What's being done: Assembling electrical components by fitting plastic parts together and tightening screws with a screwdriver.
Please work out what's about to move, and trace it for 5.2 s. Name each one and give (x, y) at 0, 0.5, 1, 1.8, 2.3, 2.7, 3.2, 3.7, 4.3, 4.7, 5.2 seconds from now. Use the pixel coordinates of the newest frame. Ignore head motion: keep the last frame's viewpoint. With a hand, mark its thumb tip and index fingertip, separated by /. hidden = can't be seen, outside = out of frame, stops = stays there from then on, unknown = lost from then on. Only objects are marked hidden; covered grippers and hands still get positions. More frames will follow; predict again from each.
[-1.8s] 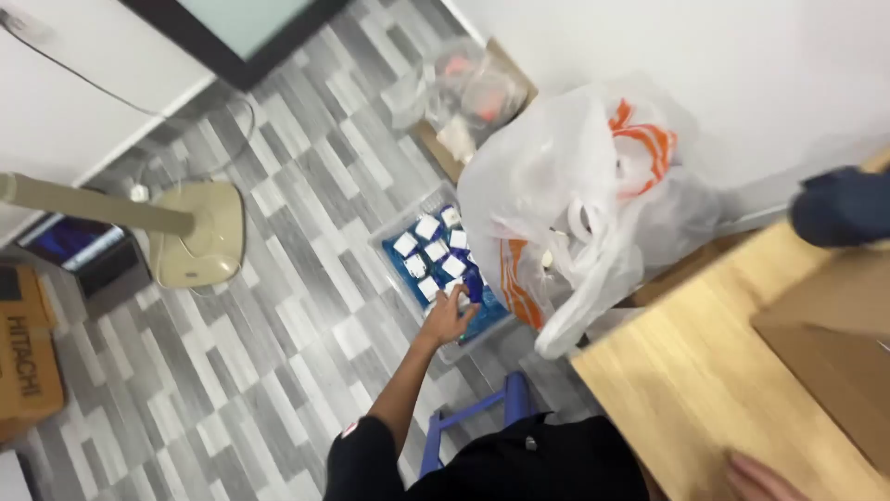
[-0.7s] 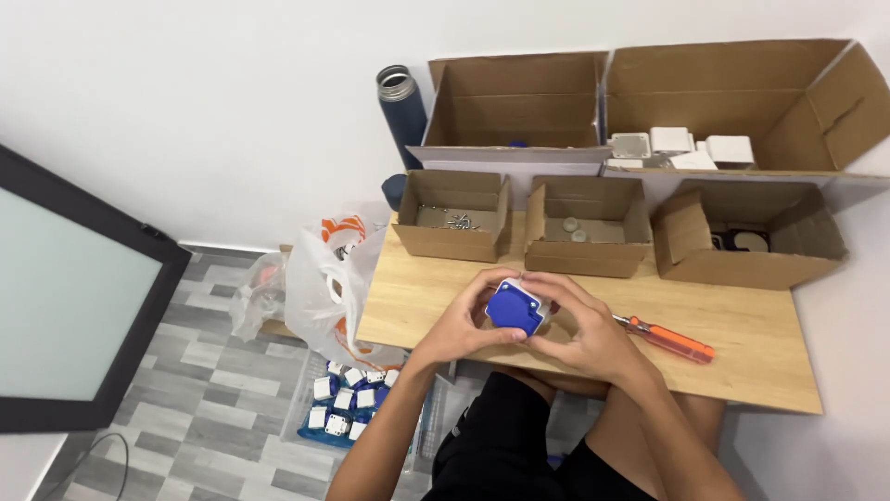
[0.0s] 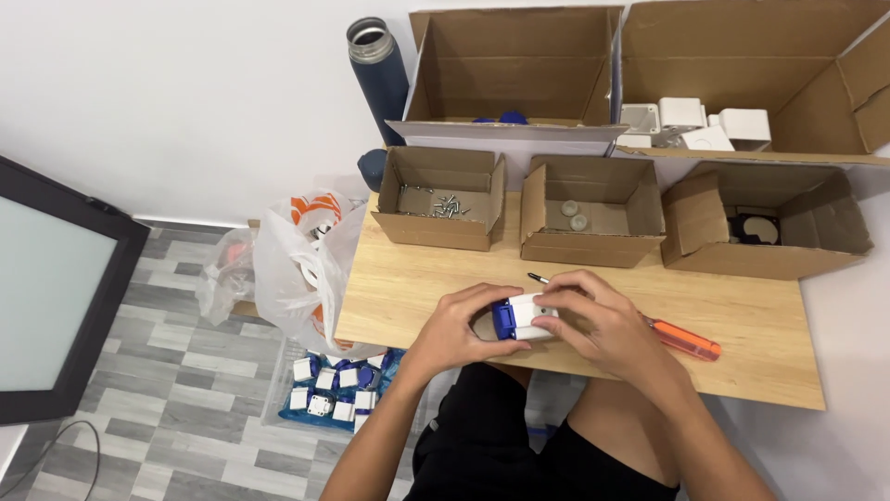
white and blue socket housing: (524, 317) (521, 316) (519, 314) (521, 314) (521, 313) (522, 314) (523, 313) (511, 300) (510, 293) (519, 285) (521, 283)
small white threaded plug: (544, 312) hidden hidden hidden hidden (539, 309) (532, 301) (526, 293) (526, 291) (528, 299) (530, 301)
left hand: (525, 347)/(525, 293) (517, 344)/(522, 289) (516, 346)/(522, 291) (516, 346)/(521, 289) (518, 345)/(522, 289) (518, 344)/(522, 288) (518, 337)/(522, 284) (529, 301)/(532, 279) (524, 297)/(523, 278) (525, 298)/(524, 284) (529, 304)/(527, 291)
right hand: (541, 322)/(538, 307) (548, 317)/(522, 303) (539, 314)/(534, 306) (541, 318)/(536, 313) (558, 326)/(532, 331) (553, 314)/(544, 315) (555, 300)/(541, 282) (534, 304)/(532, 291) (534, 302)/(533, 284) (533, 309)/(535, 288) (533, 308)/(536, 292)

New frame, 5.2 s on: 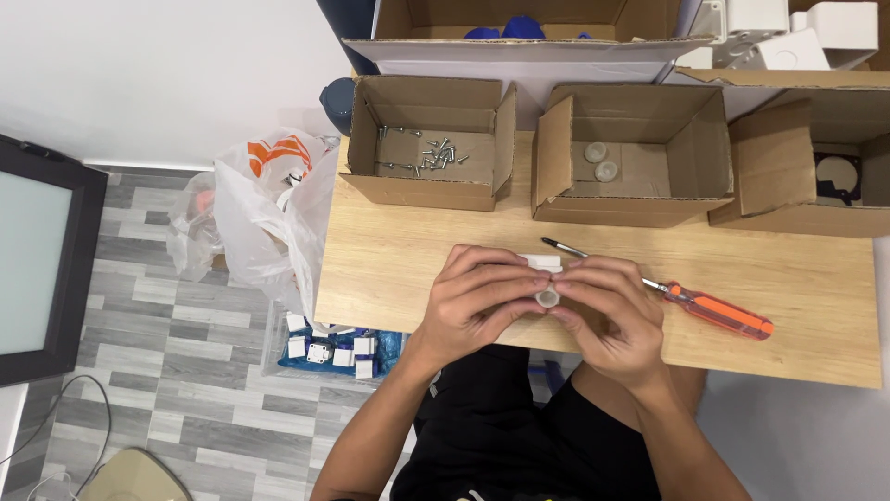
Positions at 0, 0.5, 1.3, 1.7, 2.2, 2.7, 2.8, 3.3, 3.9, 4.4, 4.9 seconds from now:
white and blue socket housing: (535, 274) (538, 276) (536, 280) (536, 278) (536, 276) (535, 276) (535, 276) (530, 290) (518, 289) (513, 284) (514, 280)
small white threaded plug: (547, 296) (551, 296) (547, 304) (543, 301) (545, 303) (546, 303) (546, 304) (604, 273) (660, 151) stops
orange-handled screwdriver: (669, 289) (669, 289) (669, 289) (669, 289) (669, 289) (669, 289) (669, 289) (669, 289) (669, 289) (665, 294) (668, 365)
left hand: (546, 301)/(544, 286) (548, 303)/(546, 288) (553, 316)/(547, 294) (551, 315)/(543, 287) (549, 315)/(539, 302) (547, 307)/(541, 304) (547, 306)/(542, 305) (550, 316)/(543, 264) (529, 313)/(541, 246) (545, 318)/(548, 259) (549, 307)/(535, 265)
right hand: (550, 303)/(554, 282) (551, 303)/(556, 282) (555, 315)/(553, 294) (549, 312)/(550, 296) (547, 307)/(555, 298) (544, 313)/(552, 296) (544, 313)/(552, 296) (598, 283)/(622, 265) (686, 245)/(738, 215) (682, 321)/(697, 293) (702, 394)/(705, 372)

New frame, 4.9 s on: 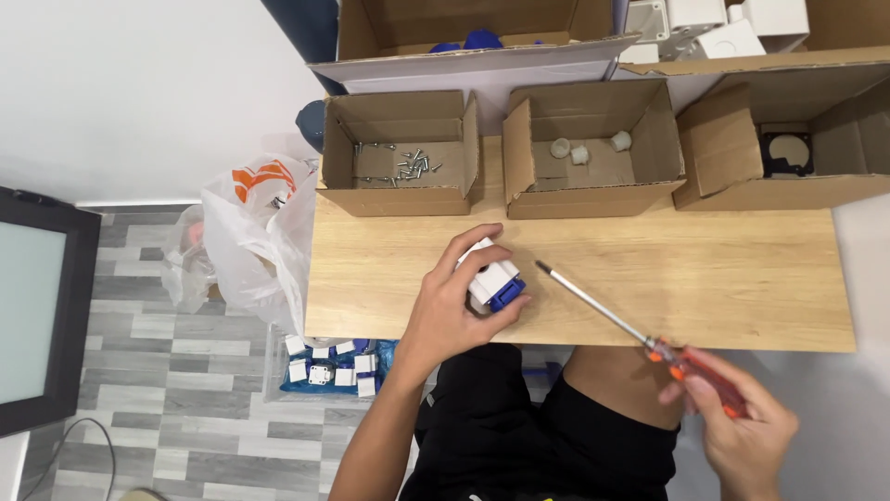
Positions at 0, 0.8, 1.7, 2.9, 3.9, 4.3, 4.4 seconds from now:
orange-handled screwdriver: (654, 348) (630, 363) (625, 363) (634, 357) stops
right hand: (688, 373)/(689, 351) (676, 384)/(660, 368) (638, 399)/(658, 373) (682, 386)/(670, 367) (687, 387)/(687, 367) (669, 403)/(686, 391) (676, 401)/(686, 364)

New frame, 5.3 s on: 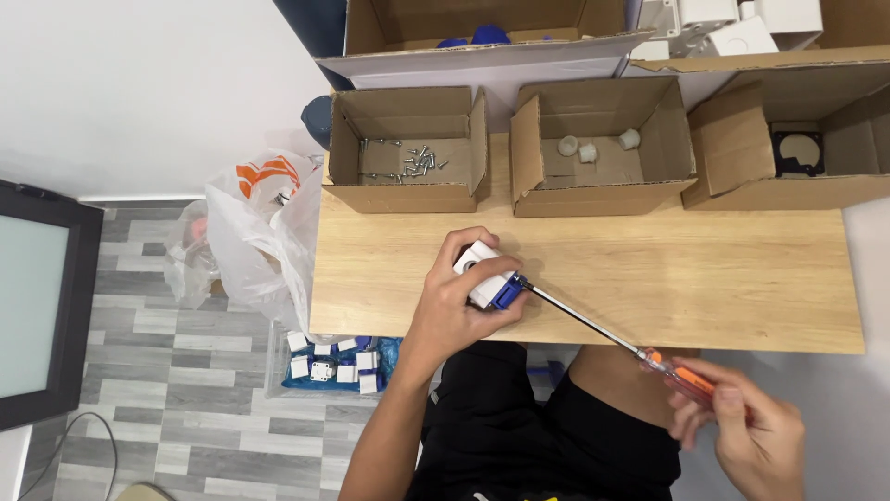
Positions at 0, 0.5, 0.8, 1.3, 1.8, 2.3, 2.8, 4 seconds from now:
orange-handled screwdriver: (644, 356) (652, 354) (638, 356) (649, 350) (654, 347) (652, 352) (695, 335) (567, 207)
small silver screw: hidden hidden hidden hidden (522, 274) (522, 272) (549, 278) (431, 125)
left hand: (528, 291)/(519, 265) (529, 290)/(519, 263) (527, 288)/(516, 261) (527, 289)/(518, 263) (528, 289)/(519, 263) (529, 289)/(521, 265) (540, 286)/(522, 249) (501, 297)/(492, 244)
right hand: (712, 380)/(688, 359) (686, 401)/(696, 391) (705, 382)/(671, 360) (678, 401)/(688, 384) (690, 392)/(698, 363) (699, 389)/(686, 360) (737, 371)/(750, 344) (613, 248)/(620, 223)

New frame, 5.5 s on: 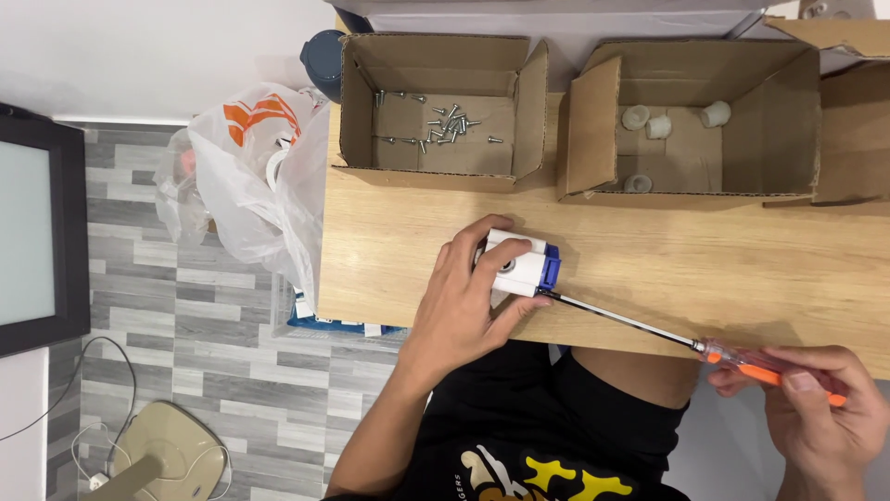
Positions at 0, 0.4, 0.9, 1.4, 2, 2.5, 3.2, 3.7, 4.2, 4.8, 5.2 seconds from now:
right hand: (794, 377)/(773, 355) (794, 366)/(757, 349) (761, 353)/(733, 361) (747, 375)/(769, 337) (743, 366)/(749, 328) (767, 354)/(738, 335) (741, 380)/(779, 342) (773, 358)/(764, 328) (752, 376)/(765, 332) (766, 363)/(778, 336) (753, 356)/(767, 309)

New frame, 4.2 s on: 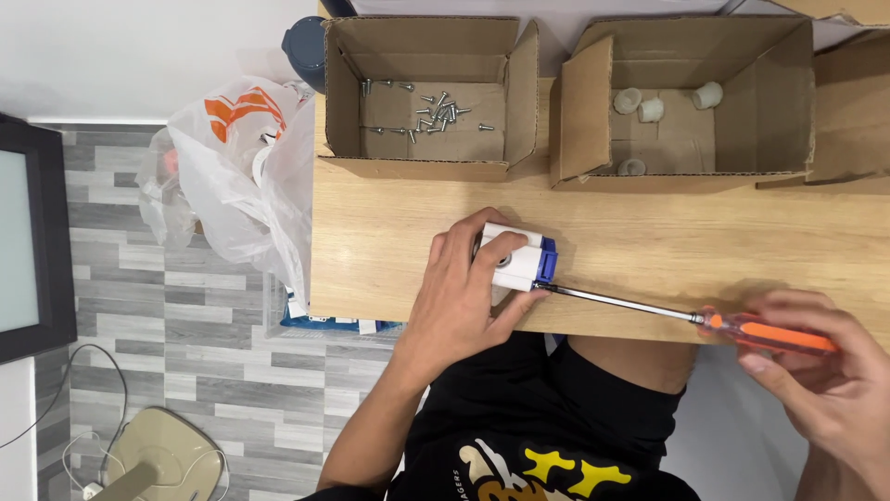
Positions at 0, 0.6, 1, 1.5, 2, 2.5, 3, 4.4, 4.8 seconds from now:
white and blue socket housing: (517, 259) (518, 260) (519, 260) (518, 259) (518, 260) (518, 259) (518, 260) (526, 294) (526, 294)
orange-handled screwdriver: (697, 319) (700, 320) (696, 317) (702, 319) (697, 323) (701, 311) (705, 326) (659, 311) (624, 306)
small silver screw: hidden hidden hidden hidden (541, 286) (542, 284) (542, 285) (519, 220) hidden
left hand: (545, 292)/(521, 236) (544, 293)/(521, 235) (545, 292)/(522, 237) (544, 291)/(522, 236) (543, 290)/(521, 235) (544, 290)/(522, 237) (543, 291)/(521, 236) (501, 281)/(539, 223) (481, 242)/(509, 228)
right hand: (752, 361)/(764, 317) (765, 348)/(777, 321) (753, 341)/(766, 294) (769, 353)/(780, 340) (779, 335)/(753, 314) (807, 348)/(800, 310) (774, 356)/(777, 326) (714, 352)/(718, 327) (667, 357)/(679, 326)

